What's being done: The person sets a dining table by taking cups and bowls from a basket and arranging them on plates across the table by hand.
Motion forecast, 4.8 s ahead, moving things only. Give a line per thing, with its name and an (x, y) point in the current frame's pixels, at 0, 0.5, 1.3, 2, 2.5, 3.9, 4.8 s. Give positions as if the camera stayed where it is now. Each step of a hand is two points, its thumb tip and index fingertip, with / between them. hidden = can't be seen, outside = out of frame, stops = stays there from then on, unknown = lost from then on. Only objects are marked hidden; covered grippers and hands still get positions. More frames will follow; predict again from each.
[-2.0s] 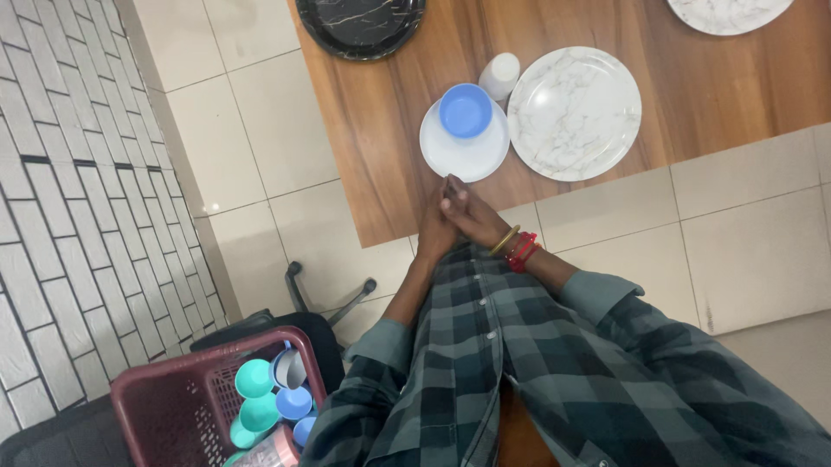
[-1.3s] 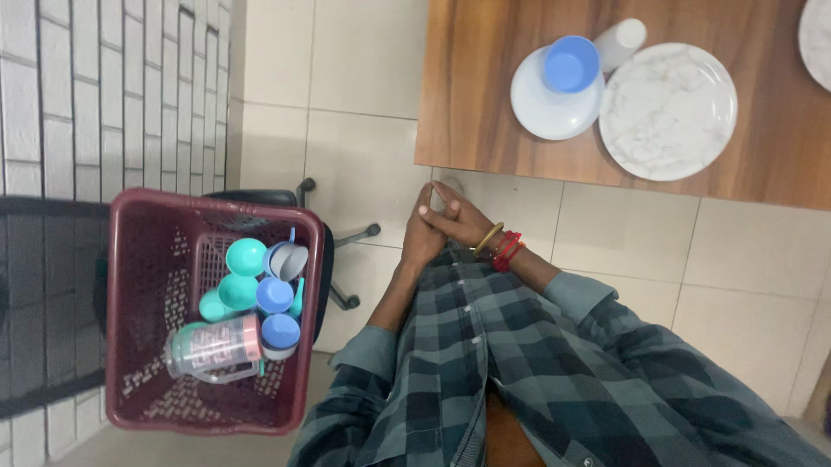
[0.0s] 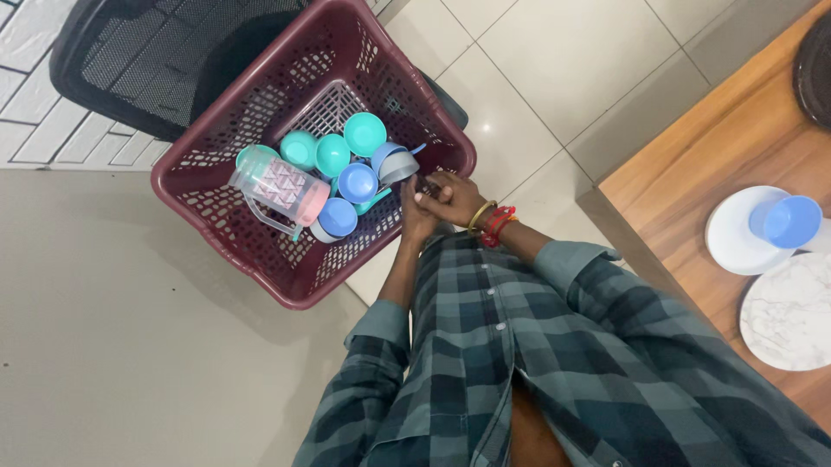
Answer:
grey plastic bowl: (397, 166) (396, 167) (430, 147) (571, 89) (635, 83) outside outside
left hand: (451, 195)/(411, 173) (442, 157)/(417, 145) (410, 141)/(415, 141) outside outside outside outside
right hand: (421, 201)/(431, 177) (412, 165)/(429, 155) (438, 157)/(438, 120) (613, 77)/(613, 62) (685, 76)/(689, 61) outside outside

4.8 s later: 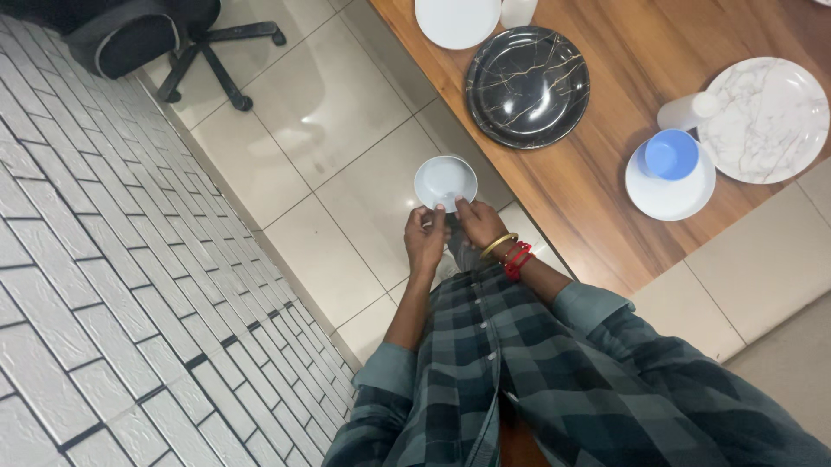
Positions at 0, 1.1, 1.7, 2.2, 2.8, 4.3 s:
grey plastic bowl: (445, 183) (462, 46) (468, 11) (477, 2) outside outside
left hand: (440, 208)/(437, 210) (456, 65)/(452, 88) (448, 34)/(436, 6) (457, 15)/outside (467, 7)/outside (467, 26)/(445, 14)
right hand: (459, 197)/(459, 221) (466, 70)/(454, 100) (469, 35)/(458, 61) (475, 23)/(461, 47) (480, 14)/(465, 41) (475, 25)/(466, 48)

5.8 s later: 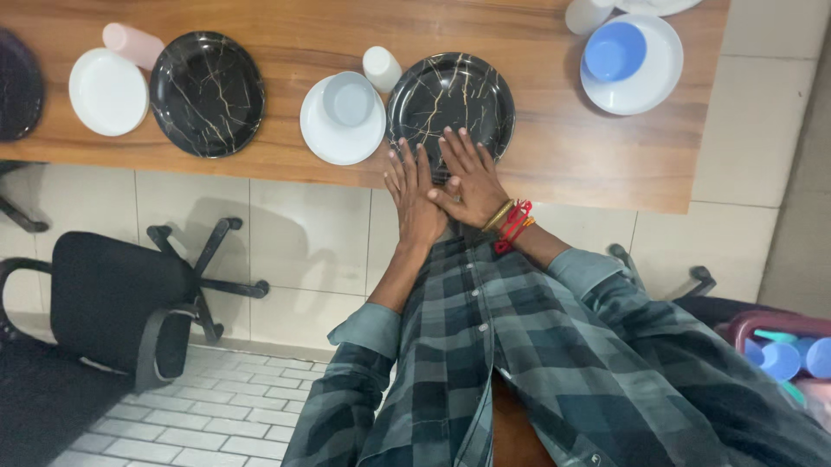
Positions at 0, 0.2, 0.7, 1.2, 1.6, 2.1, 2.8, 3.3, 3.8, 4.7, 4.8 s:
blue plastic bowl: (753, 353) (753, 353) (753, 353) (753, 353) (753, 353) (753, 353) (753, 353) (753, 353) (734, 349) (729, 364) (738, 364)
left hand: (458, 179)/(418, 146) (488, 207)/(453, 154) (608, 263)/(600, 190) (763, 348)/(812, 265) (794, 396)/outside (810, 421)/outside (783, 375)/(821, 353) (787, 357)/(826, 336) (790, 336)/(794, 307) (826, 368)/(828, 344) (829, 371)/(822, 347)
right hand: (432, 195)/(445, 142) (450, 213)/(470, 155) (573, 250)/(619, 208) (752, 313)/(811, 299) (791, 354)/(818, 349) (818, 386)/(800, 377) (799, 373)/(782, 368) (719, 371)/(735, 357) (714, 359)/(709, 354) (762, 384)/(731, 377) (775, 383)/(742, 372)

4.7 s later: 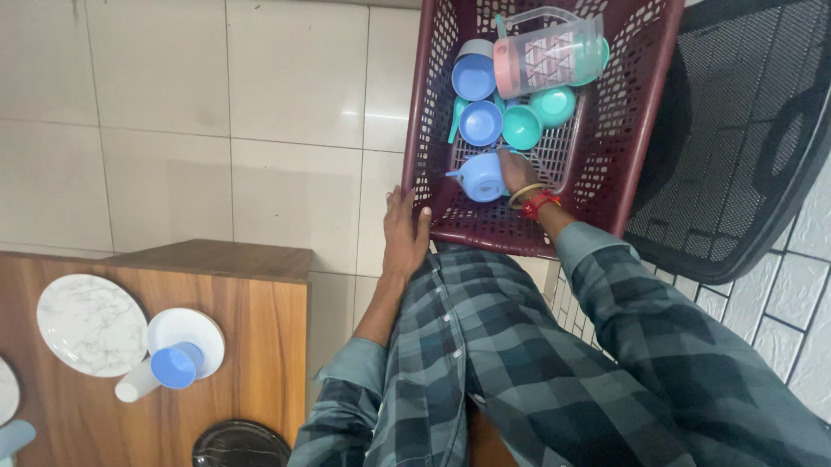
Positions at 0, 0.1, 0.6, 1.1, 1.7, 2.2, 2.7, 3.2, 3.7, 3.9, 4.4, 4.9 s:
blue plastic bowl: (483, 176) (480, 175) (433, 205) (356, 272) (302, 387) (297, 460) outside outside outside outside outside outside
left hand: (427, 210)/(411, 190) (429, 210)/(416, 192) (443, 224)/(408, 189) (371, 282)/(333, 263) (334, 406)/(259, 424) outside outside outside outside outside outside outside
right hand: (503, 148)/(501, 166) (499, 142)/(491, 165) (451, 176)/(445, 180) (363, 264)/(353, 234) (310, 400)/(277, 368) (303, 459)/(268, 446) outside outside outside outside outside outside

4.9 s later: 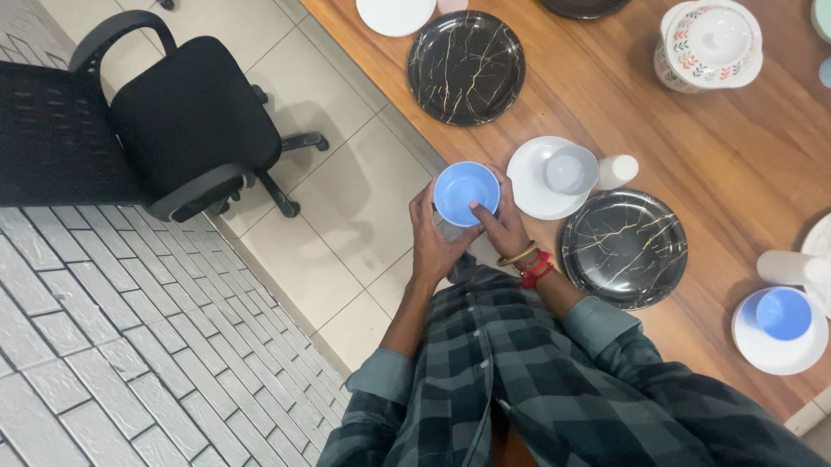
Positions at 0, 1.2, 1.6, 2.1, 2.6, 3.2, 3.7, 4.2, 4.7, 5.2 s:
blue plastic bowl: (466, 193) (393, 87) (342, 39) (338, 14) outside outside outside outside stops
left hand: (480, 228)/(432, 179) (406, 123)/(360, 75) (347, 76)/(312, 24) (326, 35)/(316, 4) (356, 12)/outside outside (392, 10)/(392, 2) (396, 2)/(395, 1) (393, 1)/(396, 3) (386, 20)/outside
right hand: (473, 206)/(487, 167) (414, 111)/(424, 81) (360, 70)/(378, 39) (358, 48)/(377, 24) (390, 16)/outside (407, 21)/(417, 17) (407, 21)/(425, 21) (406, 14)/(420, 23) (403, 24)/(425, 34) (390, 6)/(410, 15)

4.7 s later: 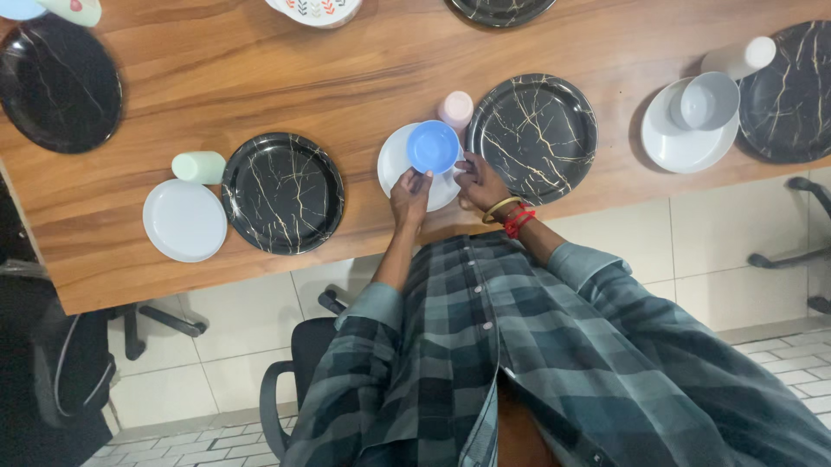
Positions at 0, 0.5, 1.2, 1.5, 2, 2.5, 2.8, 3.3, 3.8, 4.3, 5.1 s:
left hand: (430, 173)/(420, 166) (447, 191)/(411, 174) (500, 194)/(434, 169) (576, 205)/(521, 164) (672, 229)/(626, 171) (724, 205)/(704, 151) (777, 194)/(763, 137) outside outside outside outside
right hand: (458, 176)/(465, 156) (462, 189)/(467, 169) (507, 198)/(505, 180) (560, 208)/(555, 178) (657, 225)/(672, 184) (729, 211)/(758, 170) (778, 194)/(805, 155) outside outside outside outside

